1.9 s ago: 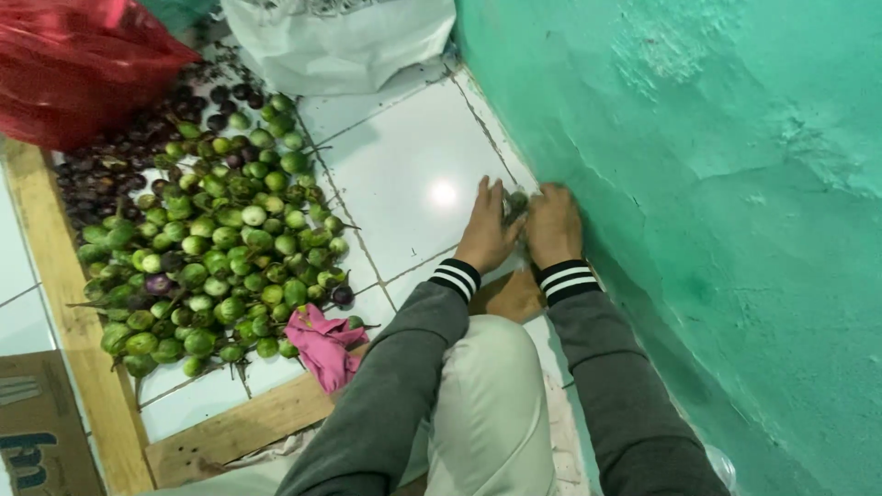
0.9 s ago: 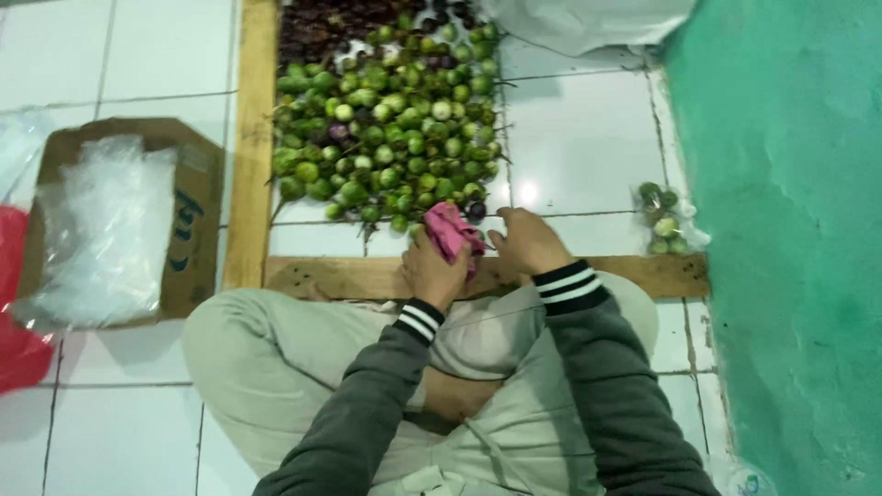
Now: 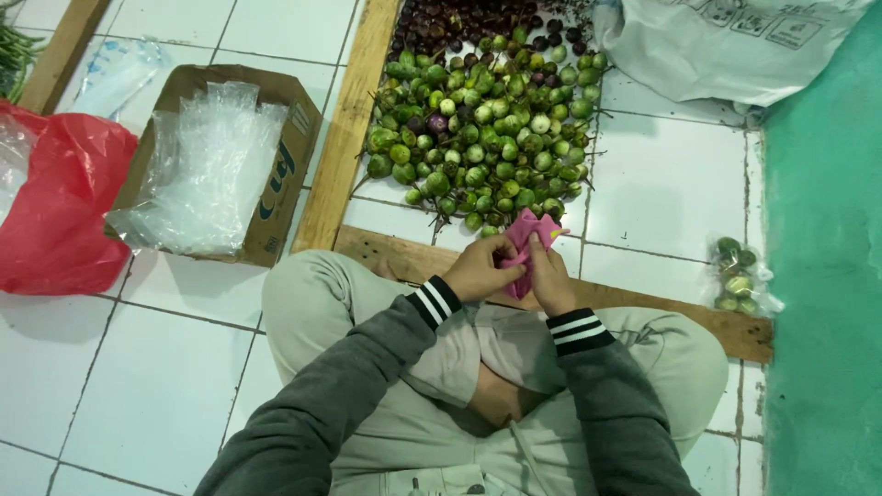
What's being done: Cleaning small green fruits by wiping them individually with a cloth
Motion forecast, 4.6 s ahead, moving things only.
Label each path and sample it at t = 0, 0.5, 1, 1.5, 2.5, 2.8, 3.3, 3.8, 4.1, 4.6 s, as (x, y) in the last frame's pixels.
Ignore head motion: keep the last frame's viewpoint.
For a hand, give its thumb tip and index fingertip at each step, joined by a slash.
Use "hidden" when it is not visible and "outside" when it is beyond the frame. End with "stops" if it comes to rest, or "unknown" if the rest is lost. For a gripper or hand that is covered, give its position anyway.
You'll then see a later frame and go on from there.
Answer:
pink cloth: (528, 245) (532, 238) (533, 232) (537, 217) (560, 202) (551, 212) (557, 210) (539, 212) (523, 224) (523, 216)
larger round green fruit with stem: (437, 183) (437, 183) (443, 177) (477, 187) (532, 215) (532, 231) (510, 216) (514, 236) stops
left hand: (528, 270)/(518, 261) (417, 195)/(407, 205) (454, 172)/(431, 176) (483, 204)/(474, 177) (535, 223)/(537, 208) (537, 236)/(538, 226) (505, 200)/(516, 213) (513, 219)/(525, 239) (505, 208)/(517, 228) (511, 223)/(527, 220)
right hand: (526, 234)/(511, 250) (550, 220)/(525, 228) (549, 212)/(530, 214) (529, 211)/(512, 229) (557, 195)/(557, 177) (547, 196)/(534, 209) (559, 215)/(560, 182) (538, 217)/(523, 219) (541, 224)/(514, 238) (515, 228)/(523, 202)

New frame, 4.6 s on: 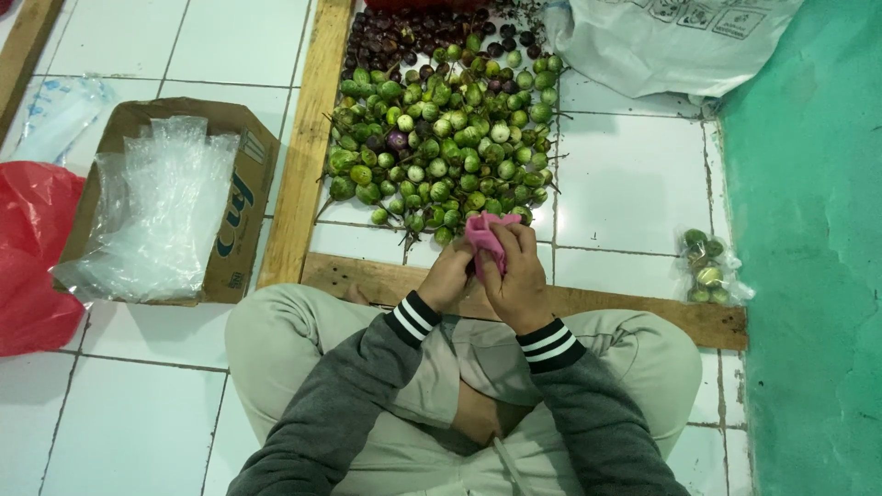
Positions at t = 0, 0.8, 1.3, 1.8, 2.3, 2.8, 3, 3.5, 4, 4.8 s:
pink cloth: (489, 238) (509, 243) (510, 244) (506, 248) (504, 247) (571, 228) (504, 242) (491, 256) (496, 250) (491, 246)
larger round green fruit with stem: (480, 255) (492, 257) (496, 246) (482, 235) (475, 232) (467, 229) (470, 238) (478, 261) hidden hidden
left hand: (481, 242)/(496, 239) (502, 275)/(505, 240) (503, 256)/(510, 245) (477, 228)/(485, 228) (491, 240)/(496, 231) (460, 210)/(475, 225) (494, 235)/(509, 254) (483, 240)/(492, 257) (481, 249)/(491, 265) (481, 235)/(476, 253)
right hand: (482, 252)/(488, 223) (500, 244)/(500, 251) (512, 233)/(497, 241) (503, 263)/(505, 221) (502, 254)/(498, 236) (587, 219)/(591, 204) (489, 245)/(499, 235) (505, 244)/(495, 268) (496, 239)/(500, 257) (487, 236)/(491, 249)

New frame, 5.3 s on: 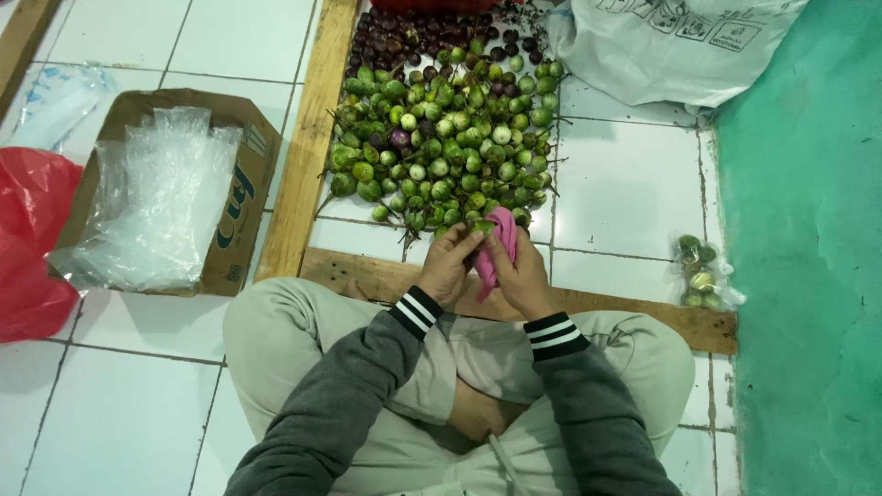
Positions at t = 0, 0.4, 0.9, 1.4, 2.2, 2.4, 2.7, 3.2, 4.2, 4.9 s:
pink cloth: (498, 247) (499, 240) (513, 228) (508, 247) (534, 229) (500, 239) (500, 242) (532, 229) (521, 234) (513, 237)
larger round green fruit with stem: (482, 230) (482, 232) (482, 234) (483, 236) (493, 264) (489, 262) (482, 260) (471, 267) (452, 280) (444, 285)
left hand: (483, 230)/(479, 228) (496, 242)/(496, 228) (490, 240)/(487, 228) (488, 233)/(485, 222) (496, 259)/(499, 258) (496, 239)/(500, 235) (500, 245)/(493, 249) (450, 286)/(434, 278) (459, 285)/(435, 276) (406, 201)/(406, 194)
right hand: (487, 237)/(494, 242) (495, 233)/(495, 237) (496, 237)/(527, 202) (517, 229)/(502, 244) (559, 214)/(537, 210) (485, 246)/(493, 238) (501, 237)/(496, 247) (553, 213)/(539, 228) (548, 214)/(531, 221) (538, 217)/(523, 228)

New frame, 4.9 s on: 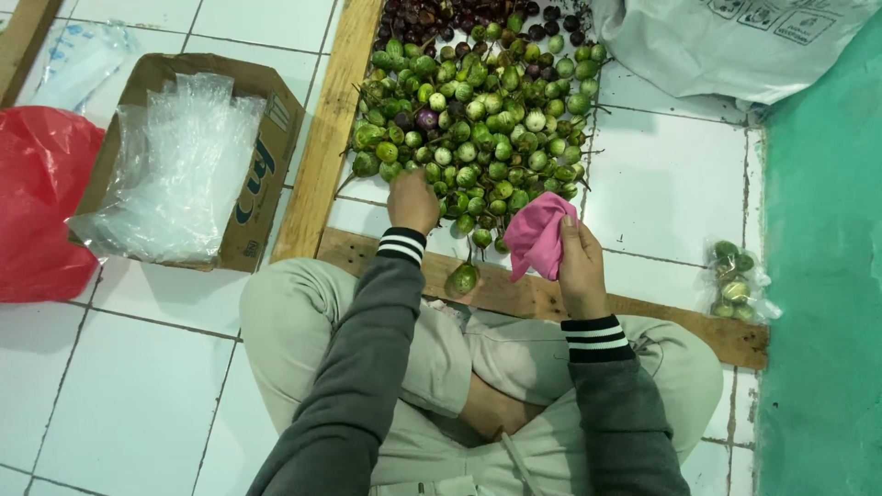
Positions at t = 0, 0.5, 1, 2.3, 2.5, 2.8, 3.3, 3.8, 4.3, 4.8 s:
pink cloth: (537, 234) (534, 235) (520, 245) (520, 229) (518, 229) (519, 235) (521, 232) (521, 240) stops
smaller round green fruit with stem: hidden (425, 174) hidden (506, 237) (501, 238) (500, 241) (501, 232) (505, 240) (502, 236) (500, 232)
left hand: (427, 188)/(427, 179) (446, 199)/(435, 181) (502, 266)/(522, 243) (505, 231)/(515, 230) (497, 223)/(512, 218) (499, 225)/(508, 229) (496, 212)/(496, 226) (521, 243)/(522, 238) (506, 259)/(513, 236) (502, 236)/(500, 226)
right hand: (567, 215)/(549, 226) (562, 213)/(547, 228) (512, 245)/(511, 248) (530, 221)/(515, 239) (518, 225)/(506, 234) (508, 235)/(509, 243) (528, 225)/(515, 239) (512, 239)/(510, 242) (503, 238)/(507, 248) (517, 230)/(512, 247)

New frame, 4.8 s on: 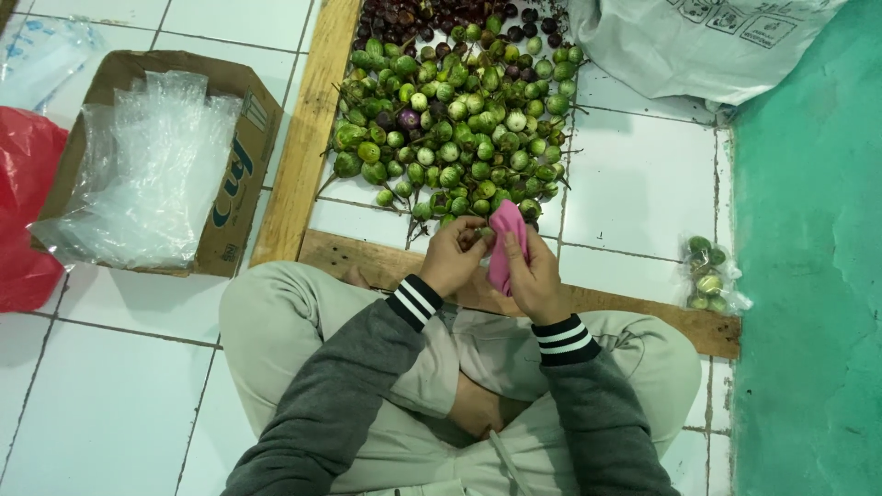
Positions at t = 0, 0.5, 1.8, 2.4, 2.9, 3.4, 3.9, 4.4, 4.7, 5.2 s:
pink cloth: (507, 242) (515, 254) (513, 239) (541, 232) (516, 241) (533, 228) (511, 240) (522, 237) (530, 234) (518, 243)
smaller round green fruit with stem: (487, 234) hidden hidden (478, 214) (490, 226) (501, 238) (505, 236) (509, 233) (512, 232) hidden
left hand: (489, 238)/(487, 228) (507, 258)/(510, 235) (497, 252)/(505, 213) (476, 217)/(478, 204) (505, 232)/(505, 232) (500, 229)/(503, 224) (501, 235)/(503, 227) (510, 243)/(509, 228) (503, 232)/(508, 218) (501, 240)/(503, 235)
right hand: (505, 232)/(500, 249) (510, 226)/(500, 244) (504, 242)/(502, 236) (573, 211)/(549, 206) (503, 235)/(501, 228) (538, 225)/(529, 222) (519, 226)/(508, 241) (529, 222)/(521, 237) (544, 218)/(522, 230) (516, 229)/(511, 243)

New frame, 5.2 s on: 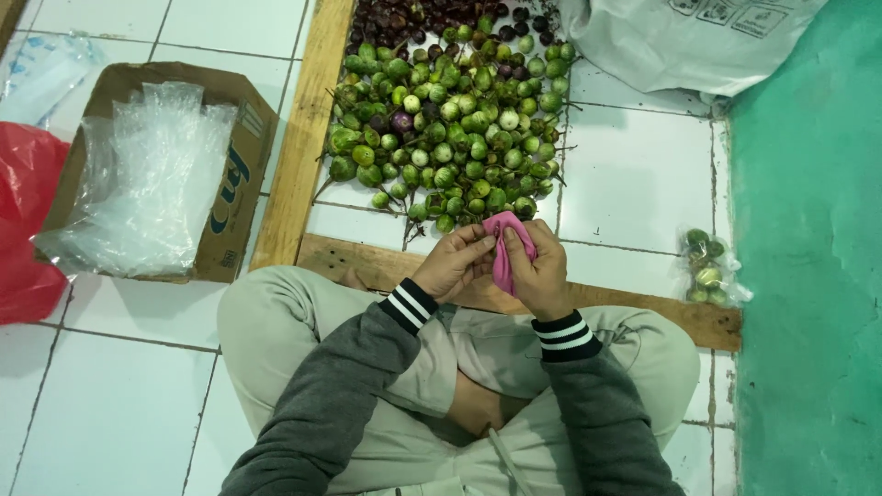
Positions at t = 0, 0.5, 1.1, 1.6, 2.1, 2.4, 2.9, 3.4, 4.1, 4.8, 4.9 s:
pink cloth: (509, 245) (503, 250) (509, 254) (512, 256) (516, 249) (515, 250) (519, 248) (521, 226) (530, 174) (533, 181) (533, 183)
smaller round green fruit with stem: hidden hidden hidden hidden (424, 236) (425, 247) (426, 264) (427, 280) stops
left hand: (494, 242)/(495, 237) (491, 233)/(490, 229) (504, 258)/(505, 229) (500, 259)/(507, 219) (445, 242)/(434, 242) (431, 270)/(413, 269) (431, 276)/(416, 275) (437, 240)/(417, 236) (486, 169)/(494, 159) (501, 168)/(487, 152) (500, 169)/(485, 148)
right hand: (506, 231)/(502, 245) (501, 234)/(496, 249) (503, 234)/(502, 253) (505, 236)/(499, 252) (519, 228)/(514, 248) (519, 232)/(517, 250) (523, 232)/(521, 249) (532, 203)/(526, 225) (558, 146)/(535, 169) (558, 158)/(542, 181) (559, 157)/(543, 181)

